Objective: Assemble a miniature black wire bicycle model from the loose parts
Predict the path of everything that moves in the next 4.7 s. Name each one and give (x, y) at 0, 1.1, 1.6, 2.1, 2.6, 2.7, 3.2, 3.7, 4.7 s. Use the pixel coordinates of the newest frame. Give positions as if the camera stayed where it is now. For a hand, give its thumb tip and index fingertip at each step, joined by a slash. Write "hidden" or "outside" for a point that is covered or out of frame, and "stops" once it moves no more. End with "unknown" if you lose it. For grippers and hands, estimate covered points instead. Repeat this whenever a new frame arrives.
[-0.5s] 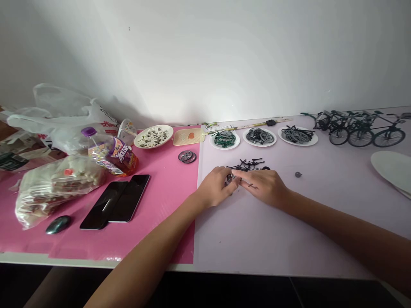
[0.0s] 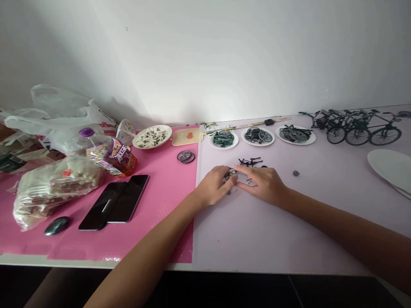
left hand: (237, 175)/(228, 183) (230, 168)/(223, 180) (227, 168)/(217, 180) (224, 170)/(214, 179) (224, 163)/(227, 173) (232, 171)/(228, 171) (234, 167)/(228, 162) (237, 171)/(235, 165) (236, 172)/(234, 170)
right hand: (237, 179)/(233, 167) (239, 172)/(237, 162) (240, 175)/(239, 174) (239, 178)/(240, 177) (247, 168)/(249, 170) (248, 167)/(251, 169) (243, 171)/(246, 173) (243, 173)/(242, 173) (244, 174)/(242, 173)

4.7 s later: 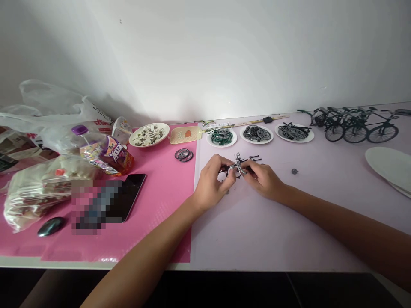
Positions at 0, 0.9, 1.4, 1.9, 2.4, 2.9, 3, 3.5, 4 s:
black miniature bicycle frame: (236, 169) (242, 176) (243, 176) (242, 177) (241, 179) (241, 178) (241, 178) (236, 171) (237, 167)
left hand: (234, 170)/(233, 169) (229, 170)/(233, 169) (234, 173)/(237, 168) (233, 173)/(240, 175) (228, 173)/(240, 176) (225, 174)/(236, 177) (227, 173)/(237, 176) (228, 169)/(233, 162) (232, 171)/(233, 168)
right hand: (242, 172)/(240, 172) (233, 184)/(238, 160) (235, 183)/(237, 165) (236, 183)/(236, 165) (237, 184)/(233, 166) (237, 184)/(231, 165) (236, 184)/(233, 163) (240, 172)/(240, 173) (244, 167)/(243, 168)

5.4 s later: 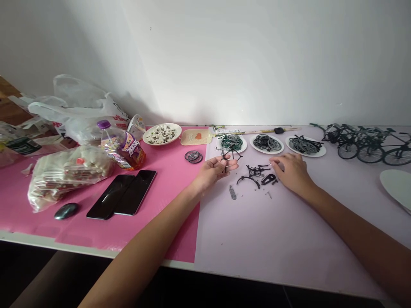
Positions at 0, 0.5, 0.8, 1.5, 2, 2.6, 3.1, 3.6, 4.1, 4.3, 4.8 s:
black miniature bicycle frame: (230, 156) (229, 157) (226, 158) (218, 158) (222, 158) (222, 159) (221, 159) (218, 156) (225, 156) (225, 156) (221, 157)
right hand: (273, 163)/(270, 164) (270, 163)/(266, 161) (272, 161)/(267, 160) (271, 162)/(266, 162) (268, 164)/(264, 165) (269, 164)/(264, 165) (268, 163)/(264, 165) (259, 170)/(258, 169) (260, 172)/(257, 170) (259, 171)/(257, 171) (258, 170)/(256, 169)

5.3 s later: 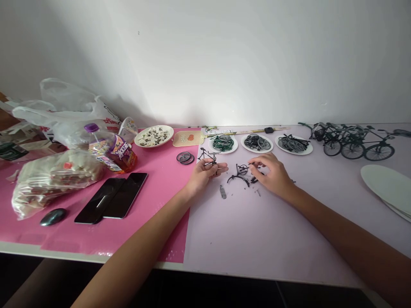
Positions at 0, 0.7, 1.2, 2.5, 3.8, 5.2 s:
black miniature bicycle frame: (207, 157) (213, 159) (219, 162) (219, 161) (227, 160) (228, 159)
left hand: (221, 164)/(212, 163) (228, 171)/(222, 167) (230, 178)/(226, 168) (229, 175)/(227, 166) (232, 180)/(239, 170) (234, 180)/(239, 169)
right hand: (252, 166)/(249, 166) (242, 173)/(241, 175) (238, 174)/(235, 174) (237, 177)/(235, 173) (235, 180)/(238, 186) (237, 179)/(239, 189)

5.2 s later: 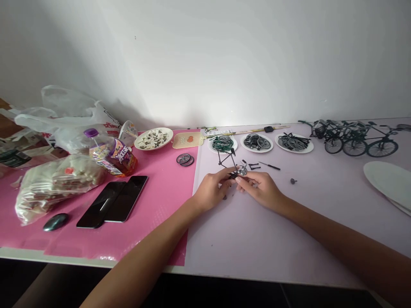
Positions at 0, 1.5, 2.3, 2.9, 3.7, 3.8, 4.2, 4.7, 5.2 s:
black miniature bicycle frame: (228, 160) (237, 163) (243, 166) (244, 164) (241, 164) stops
right hand: (237, 179)/(240, 189) (236, 180)/(239, 185) (238, 175)/(243, 185) (239, 176)/(247, 185) (239, 176)/(242, 181) (239, 176)/(242, 181) (238, 177)/(242, 183) stops

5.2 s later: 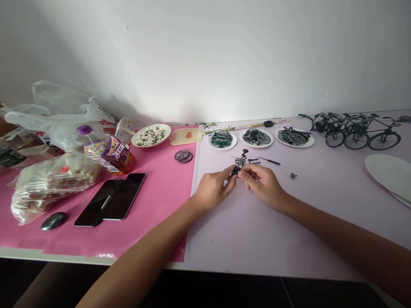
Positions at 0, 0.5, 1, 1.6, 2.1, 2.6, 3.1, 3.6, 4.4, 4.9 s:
black miniature bicycle frame: (240, 163) (228, 155) (203, 150) (208, 153) (213, 155) (215, 157) (207, 154) (211, 160) (226, 168) (227, 173)
left hand: (235, 178)/(237, 173) (224, 161)/(225, 157) (210, 151)/(207, 150) (213, 156)/(211, 153) (218, 159)/(216, 154) (222, 162)/(219, 155) (217, 156)/(206, 153) (215, 163)/(215, 157) (230, 173)/(228, 167) (235, 176)/(236, 172)
right hand: (238, 173)/(242, 181) (251, 159)/(253, 173) (249, 162)/(248, 163) (248, 169)/(245, 175) (253, 170)/(247, 178) (247, 173)/(245, 179) (245, 171)/(242, 174) (245, 170)/(242, 172) (243, 169)/(241, 170) (239, 172)/(237, 174)

